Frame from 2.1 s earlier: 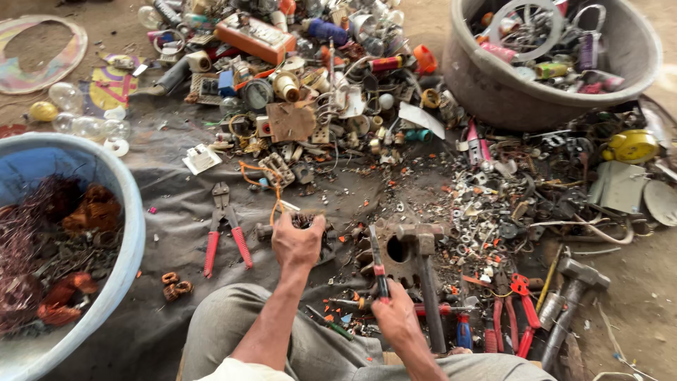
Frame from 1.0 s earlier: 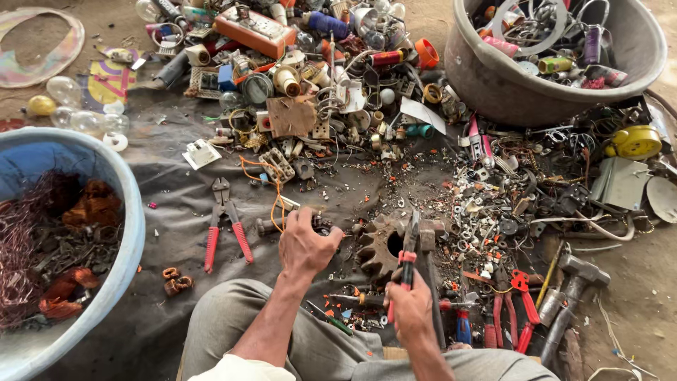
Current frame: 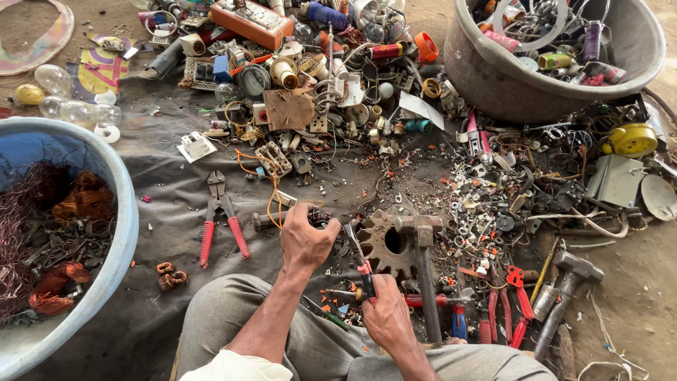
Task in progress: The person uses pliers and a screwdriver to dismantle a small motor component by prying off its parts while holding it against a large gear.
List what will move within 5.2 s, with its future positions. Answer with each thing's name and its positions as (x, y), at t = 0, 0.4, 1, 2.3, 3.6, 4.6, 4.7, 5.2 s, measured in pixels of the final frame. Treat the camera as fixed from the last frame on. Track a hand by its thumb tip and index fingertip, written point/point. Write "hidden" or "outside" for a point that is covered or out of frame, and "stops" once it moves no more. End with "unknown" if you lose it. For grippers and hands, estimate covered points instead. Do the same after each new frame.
red and black handled pliers: (364, 268) (365, 274) (371, 289) (369, 280) (408, 260) (364, 274) (363, 274) (368, 269)
small round motor stator with copper windings: (318, 223) (326, 229) (326, 236) (309, 224) (306, 221) (324, 232) stops
left hand: (333, 219)/(318, 212) (338, 229)/(323, 213) (334, 238)/(332, 228) (317, 213)/(304, 220) (311, 208)/(296, 216) (328, 211)/(318, 218) (329, 211)/(319, 220) (338, 224)/(325, 227)
right hand: (369, 299)/(372, 288) (367, 308)/(366, 304) (378, 338)/(366, 316) (372, 318)/(371, 310) (391, 290)/(395, 283) (364, 312)/(365, 306) (365, 312)/(365, 306) (368, 303)/(368, 300)

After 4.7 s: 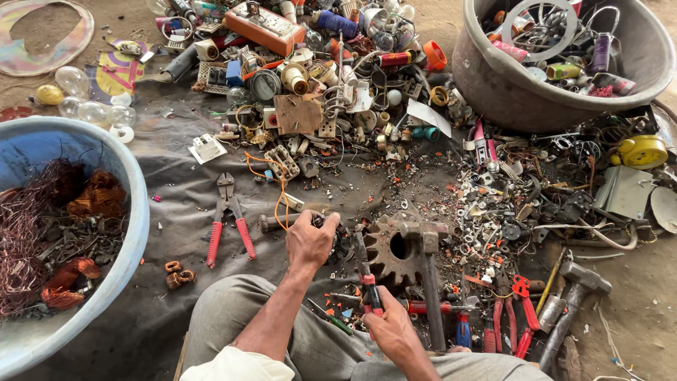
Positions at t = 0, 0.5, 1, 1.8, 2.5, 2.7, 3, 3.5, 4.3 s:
red and black handled pliers: (367, 278) (373, 273) (380, 271) (396, 265) (409, 258) (423, 265) (384, 283) (370, 285) (372, 284)
small round motor stator with copper windings: (330, 235) (331, 239) (332, 246) (331, 235) (333, 272) (335, 246) (328, 237) stops
left hand: (335, 215)/(324, 224) (343, 228)/(330, 231) (344, 231)/(328, 232) (324, 205)/(328, 211) (362, 251)/(357, 257) (345, 233)/(331, 238) (339, 223)/(327, 227) (344, 226)/(329, 232) (337, 228)/(325, 230)
right hand: (368, 316)/(369, 310) (371, 307)/(371, 305) (376, 301)/(376, 298) (386, 299)/(385, 287) (393, 286)/(396, 277) (406, 295)/(410, 274) (390, 328)/(379, 292) (373, 324)/(372, 316) (377, 318)/(378, 314)

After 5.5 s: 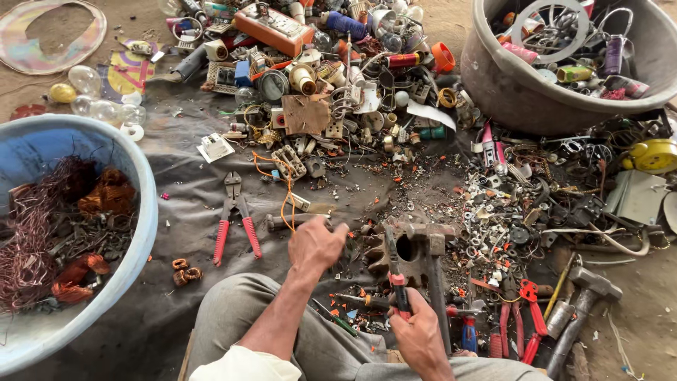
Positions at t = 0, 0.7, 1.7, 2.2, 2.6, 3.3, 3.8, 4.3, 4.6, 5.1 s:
red and black handled pliers: (397, 278) (395, 278) (435, 265) (432, 264) (408, 279) (381, 283) (378, 285) (367, 285) (365, 285) (358, 289)
small round motor stator with copper windings: (333, 237) (318, 226) (336, 270) (334, 247) (329, 234) (336, 242) (339, 243) (336, 233) (337, 228) (323, 228)
left hand: (343, 225)/(327, 226) (310, 203)/(304, 216) (359, 258)/(350, 256) (346, 225)/(327, 222) (333, 212)/(322, 221) (331, 204)/(331, 226) (340, 210)/(332, 223) (322, 201)/(336, 207) (319, 204)/(327, 206) (306, 202)/(311, 203)
right hand: (395, 313)/(391, 306) (389, 310)/(387, 303) (418, 295)/(421, 280) (417, 296)/(420, 273) (409, 318)/(405, 303) (388, 318)/(386, 295) (383, 317)/(383, 312) (364, 322)/(359, 305) (361, 325)/(356, 291) (356, 322)/(351, 310)

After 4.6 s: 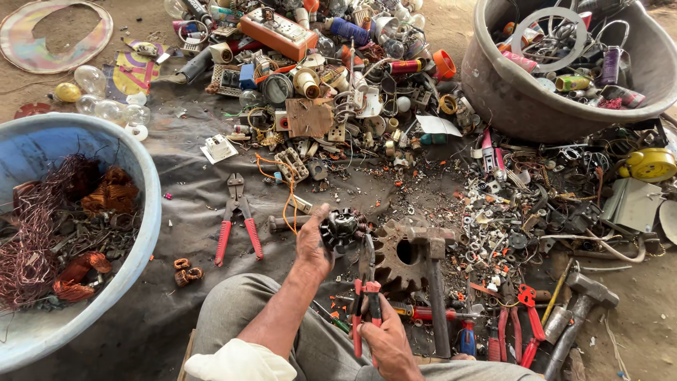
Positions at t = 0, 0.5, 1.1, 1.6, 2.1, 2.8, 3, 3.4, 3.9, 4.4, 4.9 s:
red and black handled pliers: (368, 286) (361, 290) (353, 304) (395, 301) (446, 312) (407, 344) (431, 316) (365, 353) (355, 322) (352, 284) (354, 282)
small round motor stator with copper windings: (341, 230) (327, 229) (311, 220) (323, 221) (336, 218) (328, 214) stops
left hand: (323, 205)/(331, 207) (311, 203)/(315, 204) (285, 194)/(291, 195) (304, 198)/(312, 199) (320, 195)/(330, 193) (305, 193)/(310, 193) (305, 195)/(309, 195) (305, 194)/(309, 192) (307, 196)/(313, 195) stops
right hand: (363, 325)/(359, 292) (358, 323)/(354, 311) (356, 348)/(345, 309) (391, 338)/(388, 300) (441, 345)/(439, 328) (417, 367)/(413, 334) (419, 355)/(418, 322) (349, 367)/(353, 331) (347, 360)/(347, 325) (348, 325)/(343, 311) (348, 321)/(345, 308)

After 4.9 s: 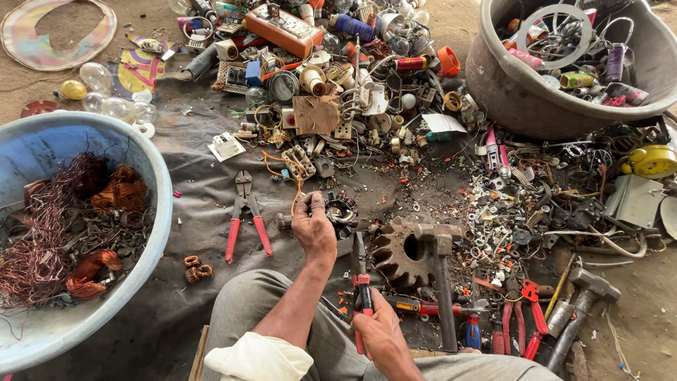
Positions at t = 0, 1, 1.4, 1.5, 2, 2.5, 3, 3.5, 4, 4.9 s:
red and black handled pliers: (362, 278) (377, 296) (378, 325) (391, 320) (415, 319) (437, 293) (443, 292) (423, 325) (383, 297) (370, 281)
small round motor stator with copper windings: (338, 213) (336, 218) (329, 218) (335, 216) (324, 205) (320, 210) (332, 205) (331, 209) (344, 213) (335, 217)
left hand: (316, 194)/(322, 194) (316, 190)/(321, 189) (311, 189)/(315, 192) (321, 191)/(323, 191) (315, 202)/(319, 196) (300, 192)/(299, 195) (307, 189)/(310, 191) (306, 192)/(308, 197) (323, 192)/(324, 193) (316, 195)/(312, 198)
right hand: (357, 317)/(354, 304) (374, 338)/(371, 294) (378, 361)/(371, 324) (388, 365)/(385, 323) (405, 344)/(406, 306) (422, 331)/(430, 296) (435, 333)/(437, 315) (420, 326)/(430, 303) (390, 345)/(371, 294) (373, 323)/(362, 298)

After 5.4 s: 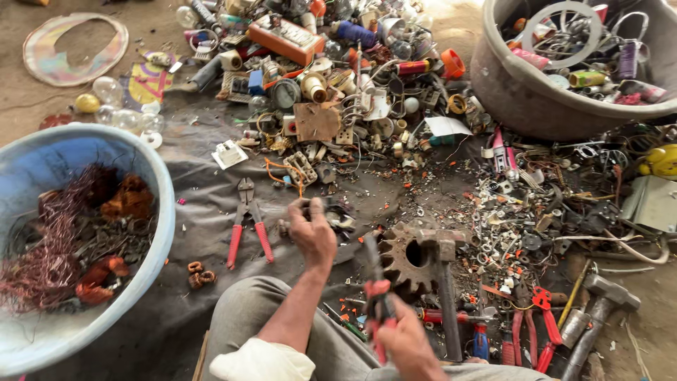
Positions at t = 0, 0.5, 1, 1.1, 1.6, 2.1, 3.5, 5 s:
red and black handled pliers: (377, 287) (445, 279) (366, 288) (365, 286) (364, 286) (367, 287) (391, 277) (378, 279)
small round motor stator with copper windings: (333, 219) (315, 215) (337, 219) (336, 218) (334, 219) (338, 222) (332, 215) (336, 223)
left hand: (313, 199)/(309, 203) (289, 203)/(290, 206) (311, 205)/(311, 208) (309, 206)/(310, 209) (306, 208)/(308, 212) (311, 208)/(311, 212) (314, 198)/(306, 202) (318, 205)/(312, 211)
right hand: (378, 333)/(367, 291) (434, 323)/(436, 287) (361, 332)/(361, 299) (362, 330)/(363, 298) (361, 327)/(366, 295) (367, 327)/(362, 310) (386, 324)/(382, 295) (379, 310)/(382, 285)

